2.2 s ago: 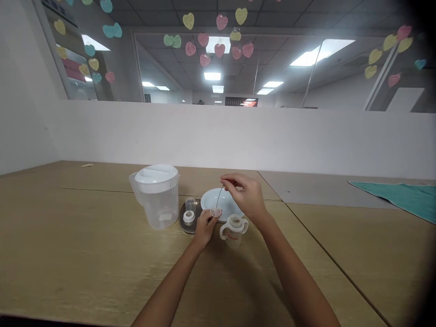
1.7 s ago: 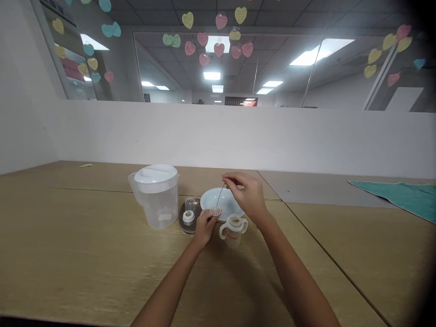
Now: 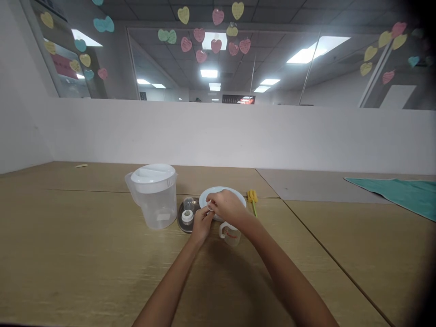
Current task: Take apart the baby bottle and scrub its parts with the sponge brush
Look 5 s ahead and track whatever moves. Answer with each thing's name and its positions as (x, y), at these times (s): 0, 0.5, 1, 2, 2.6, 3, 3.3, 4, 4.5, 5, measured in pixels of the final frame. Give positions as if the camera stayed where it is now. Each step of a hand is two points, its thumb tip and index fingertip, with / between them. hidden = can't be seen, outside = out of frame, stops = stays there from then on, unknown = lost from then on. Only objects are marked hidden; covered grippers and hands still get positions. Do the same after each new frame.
clear silicone nipple: (210, 210) (206, 207) (204, 205) (212, 206) (213, 207) (214, 208) (209, 205) (213, 203) (218, 198) (222, 198)
thin wire straw brush: hidden hidden hidden (214, 199) (227, 190) (228, 191) (225, 194) (220, 199) (215, 205) (216, 207)
left hand: (215, 209)/(216, 217) (211, 207)/(214, 211) (209, 204)/(211, 202) (214, 208)/(216, 214) (214, 210)/(217, 210) (214, 210)/(217, 210) (212, 208)/(214, 211) (212, 208)/(213, 205) (207, 209)/(209, 206) (191, 213)/(196, 209)
right hand: (212, 203)/(210, 206) (209, 202)/(209, 205) (207, 201)/(209, 204) (216, 187)/(219, 192) (245, 174)/(245, 181) (242, 171)/(241, 176) unknown

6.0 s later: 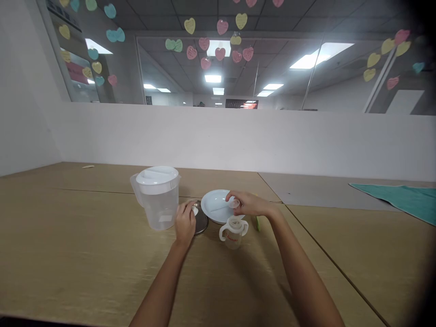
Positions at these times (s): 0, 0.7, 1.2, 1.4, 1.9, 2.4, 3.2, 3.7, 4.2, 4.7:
white screw collar ring: (195, 210) (209, 206) (221, 202) (221, 202) (233, 203) (233, 216) (234, 223) stops
clear silicone nipple: (233, 203) (223, 204) (216, 206) (217, 206) (232, 198) (233, 210) (233, 215) stops
left hand: (191, 209)/(197, 202) (212, 216)/(218, 210) (216, 217)/(221, 216) (212, 215)/(218, 213) (239, 236)/(230, 213) (236, 235)/(227, 210) (236, 236)/(231, 215) stops
right hand: (236, 214)/(228, 204) (216, 211)/(206, 203) (218, 204)/(212, 203) (223, 202)/(218, 199) (227, 201)/(229, 199) (232, 210)/(231, 212) (231, 211)/(229, 210) (226, 223)/(225, 206) (226, 215)/(233, 207) (223, 271)/(221, 260)

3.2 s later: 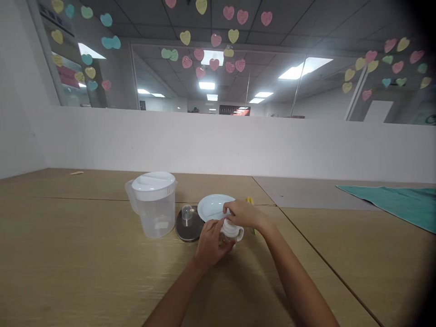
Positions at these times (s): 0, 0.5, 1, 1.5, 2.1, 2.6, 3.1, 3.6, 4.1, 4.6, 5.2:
clear dome bottle cap: (187, 214) (187, 214) (187, 214) (187, 214) (187, 214) (191, 213) (192, 213) (222, 221) stops
left hand: (233, 241)/(228, 220) (233, 242)/(228, 219) (235, 242)/(226, 217) (234, 242)/(226, 219) (212, 226)/(212, 213) (193, 218)/(192, 208) (194, 215)/(191, 208) (222, 228)/(222, 216) stops
right hand: (228, 216)/(226, 215) (223, 228)/(221, 211) (223, 219)/(230, 212) (222, 276)/(219, 265) (238, 222)/(238, 214) (238, 225)/(235, 219) (236, 225)/(234, 219) (229, 229)/(231, 220) (226, 232)/(231, 218) (227, 230)/(230, 219) (228, 230)/(228, 219)

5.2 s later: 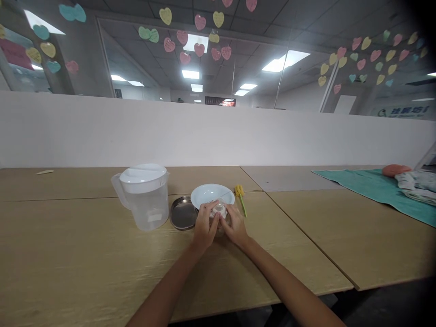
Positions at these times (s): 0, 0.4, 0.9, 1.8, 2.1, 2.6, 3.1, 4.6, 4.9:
clear dome bottle cap: (219, 209) (219, 210) (223, 206) (218, 208) (216, 208) (217, 206) (239, 194) hidden hidden
left hand: (218, 214)/(219, 203) (218, 214)/(219, 203) (222, 221)/(211, 200) (221, 221)/(213, 200) (219, 223)/(213, 201) (220, 220)/(212, 201) (223, 223)/(212, 203) (224, 225)/(215, 206) (221, 223)/(214, 203)
right hand: (221, 216)/(221, 206) (221, 215)/(221, 210) (233, 196)/(231, 185) (222, 209)/(220, 196) (215, 213)/(217, 197) (212, 208)/(216, 196) (232, 195)/(243, 184) (229, 200)/(224, 199) (213, 210)/(214, 202)

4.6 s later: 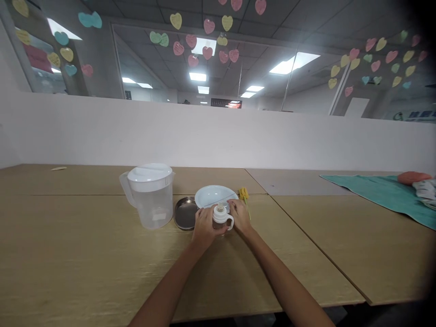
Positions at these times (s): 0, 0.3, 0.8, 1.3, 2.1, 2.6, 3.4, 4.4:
white screw collar ring: (220, 213) (219, 213) (218, 212) (218, 214) (230, 200) (238, 175) (232, 198) (237, 196)
clear silicone nipple: (220, 208) (220, 207) (218, 206) (219, 207) (231, 195) (239, 170) (230, 198) (238, 196)
right hand: (233, 201)/(228, 201) (217, 211)/(218, 203) (222, 212)/(223, 192) (217, 210)/(221, 194) (225, 201)/(229, 192) (232, 176)/(238, 168) (231, 201)/(229, 196) (231, 194)/(237, 190)

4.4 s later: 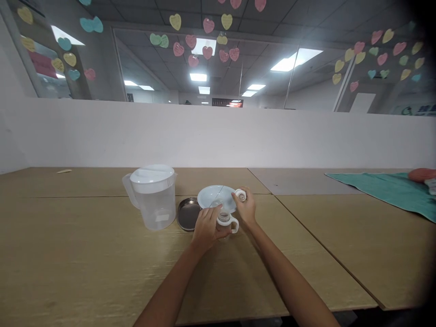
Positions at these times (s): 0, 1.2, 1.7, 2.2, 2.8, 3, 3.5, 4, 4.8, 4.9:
white screw collar ring: (240, 195) (219, 204) (193, 212) (200, 219) (204, 217) (205, 216) (222, 185) (222, 206) stops
clear silicone nipple: (241, 196) (213, 206) hidden hidden (211, 210) hidden hidden hidden hidden hidden
left hand: (232, 230)/(223, 206) (217, 218)/(211, 201) (196, 210)/(192, 200) (211, 218)/(204, 210) (214, 216)/(205, 207) (213, 214)/(203, 205) (209, 210)/(198, 198) (205, 213)/(203, 204) (168, 205)/(127, 210) (170, 206)/(130, 209)
right hand: (234, 194)/(240, 190) (221, 194)/(218, 198) (187, 212)/(196, 210) unknown

